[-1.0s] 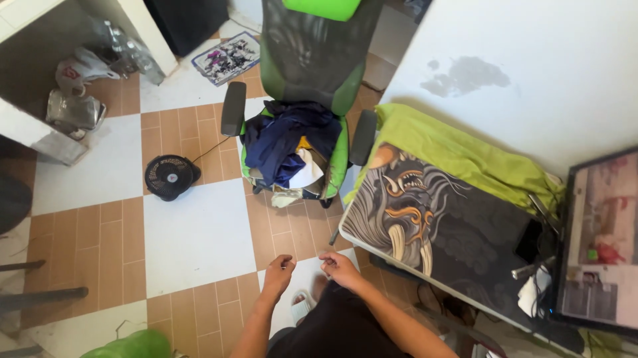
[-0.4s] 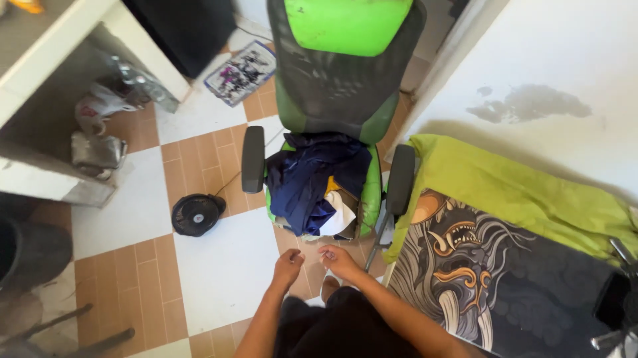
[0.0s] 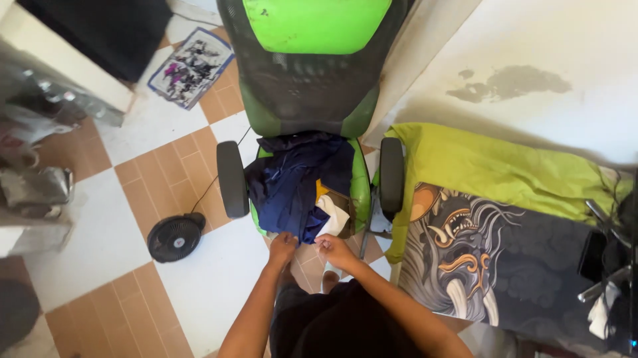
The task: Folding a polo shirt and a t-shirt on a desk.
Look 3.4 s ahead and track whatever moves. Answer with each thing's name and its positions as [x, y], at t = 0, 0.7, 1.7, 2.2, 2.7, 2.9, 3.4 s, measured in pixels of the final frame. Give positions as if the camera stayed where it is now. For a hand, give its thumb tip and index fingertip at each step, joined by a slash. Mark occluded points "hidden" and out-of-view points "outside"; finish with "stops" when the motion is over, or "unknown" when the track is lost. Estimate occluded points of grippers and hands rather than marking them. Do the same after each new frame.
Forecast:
dark navy shirt: [294, 194] [295, 193] [303, 191] [347, 236] [451, 320] [453, 323] [503, 293]
left hand: [296, 236]/[291, 234] [276, 207]/[277, 203] [302, 232]/[299, 232] [356, 233]/[359, 226] outside [467, 345]/[465, 312] [509, 268]/[508, 261]
right hand: [318, 250]/[314, 241] [295, 227]/[297, 220] [323, 177]/[309, 178] [348, 284]/[352, 264] outside/[476, 342] outside/[486, 339] [601, 325]/[576, 309]

